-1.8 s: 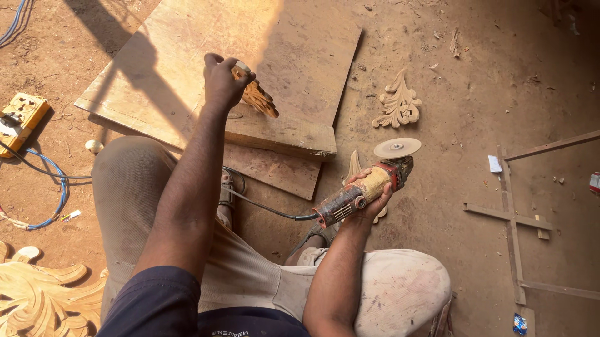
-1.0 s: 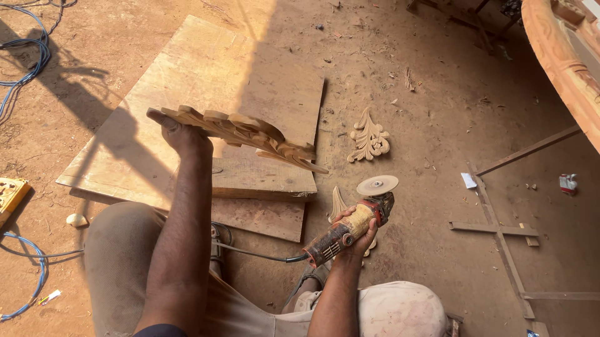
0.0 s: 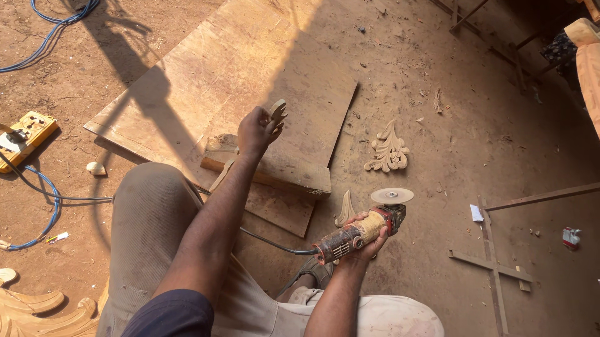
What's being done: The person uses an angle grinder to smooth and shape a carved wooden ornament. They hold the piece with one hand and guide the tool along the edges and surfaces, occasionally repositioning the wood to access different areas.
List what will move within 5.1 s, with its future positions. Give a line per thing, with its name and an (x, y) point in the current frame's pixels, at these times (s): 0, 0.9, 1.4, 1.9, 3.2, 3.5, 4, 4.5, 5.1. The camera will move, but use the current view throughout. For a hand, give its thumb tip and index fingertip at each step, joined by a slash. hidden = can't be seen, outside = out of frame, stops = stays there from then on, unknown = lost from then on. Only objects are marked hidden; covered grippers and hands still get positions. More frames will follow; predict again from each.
carved wooden leaf ornament: (265, 129) (266, 115) (246, 136) (250, 147) (254, 143) (251, 140) (250, 138) (251, 140) (264, 148)
angle grinder: (366, 230) (358, 220) (323, 241) (311, 244) (304, 239) (305, 241) (293, 255) (306, 238) (311, 250)
left hand: (277, 121)/(264, 121) (260, 130)/(253, 127) (272, 152)/(273, 152) (276, 168)/(273, 163) (281, 168)/(277, 166) (276, 164)/(274, 163) (275, 162)/(271, 162) (274, 164)/(272, 162) (244, 134)/(267, 117)
right hand: (387, 229)/(372, 212) (383, 218)/(364, 202) (327, 229)/(327, 227) (307, 231)/(322, 233) (299, 228)/(316, 232) (302, 229)/(310, 229) (299, 238)/(295, 240) (297, 234)/(317, 237) (309, 235)/(321, 237)

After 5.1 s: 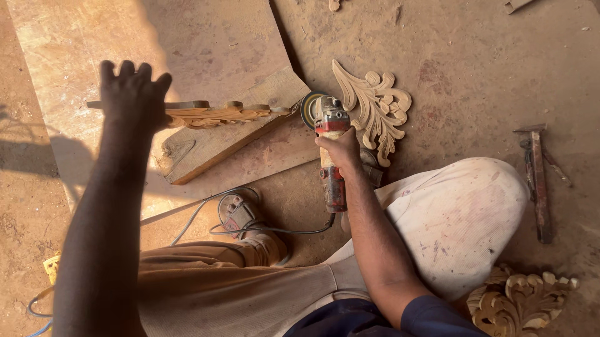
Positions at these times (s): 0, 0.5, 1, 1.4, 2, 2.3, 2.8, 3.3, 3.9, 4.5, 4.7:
carved wooden leaf ornament: (199, 114) (217, 115) (250, 105) (267, 101) (266, 96) (245, 96) (223, 99) (242, 100) (288, 108) (293, 104) (292, 102)
angle grinder: (331, 150) (335, 148) (320, 142) (315, 143) (315, 143) (313, 151) (304, 151) (327, 146) (356, 134) stops
left hand: (168, 125)/(163, 86) (152, 80)/(149, 92) (217, 58)/(221, 79) (252, 58)/(250, 83) (251, 50)/(248, 71) (212, 52)/(212, 69) (179, 57)/(183, 71) (203, 40)/(210, 58) (382, 54)/(354, 56) (383, 52)/(354, 57) (385, 49)/(354, 54)
right hand: (317, 140)/(333, 127) (320, 139)/(331, 125) (309, 142)/(327, 127) (305, 144)/(325, 126) (303, 145)/(321, 128) (302, 143)/(302, 131) (291, 147)/(290, 133) (313, 139)/(319, 126) (343, 138)/(371, 116) stops

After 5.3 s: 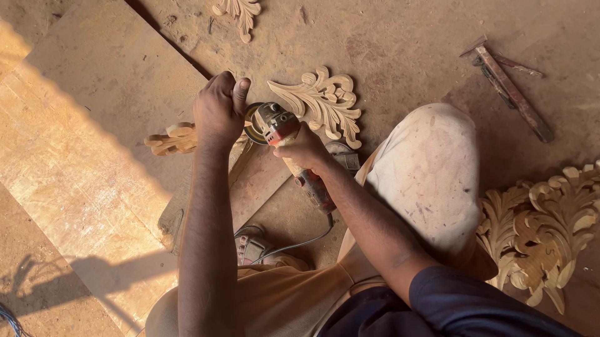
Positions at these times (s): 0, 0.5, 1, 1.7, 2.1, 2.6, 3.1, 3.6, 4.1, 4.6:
carved wooden leaf ornament: (190, 137) (181, 133) (189, 138) (164, 163) (151, 189) (149, 209) (155, 207) (153, 205) (154, 205) (161, 207)
angle grinder: (292, 154) (291, 160) (280, 167) (270, 178) (289, 163) (261, 184) (264, 188) (262, 189) (263, 185) (266, 178)
left hand: (249, 77)/(229, 99) (203, 74)/(206, 99) (142, 95)/(166, 114) (70, 144)/(110, 155) (35, 219)/(66, 224) (66, 247)/(79, 252) (77, 236)/(90, 240) (79, 235)/(90, 237) (80, 235)/(93, 239) (84, 279)/(91, 267)
right hand: (277, 155)/(280, 137) (277, 156)/(275, 142) (267, 157)/(265, 148) (256, 169)/(255, 163) (274, 151)/(276, 145) (245, 187)/(251, 163) (245, 191)/(244, 175) (244, 191)/(246, 166) (244, 187)/(250, 158) (251, 172)/(251, 164)

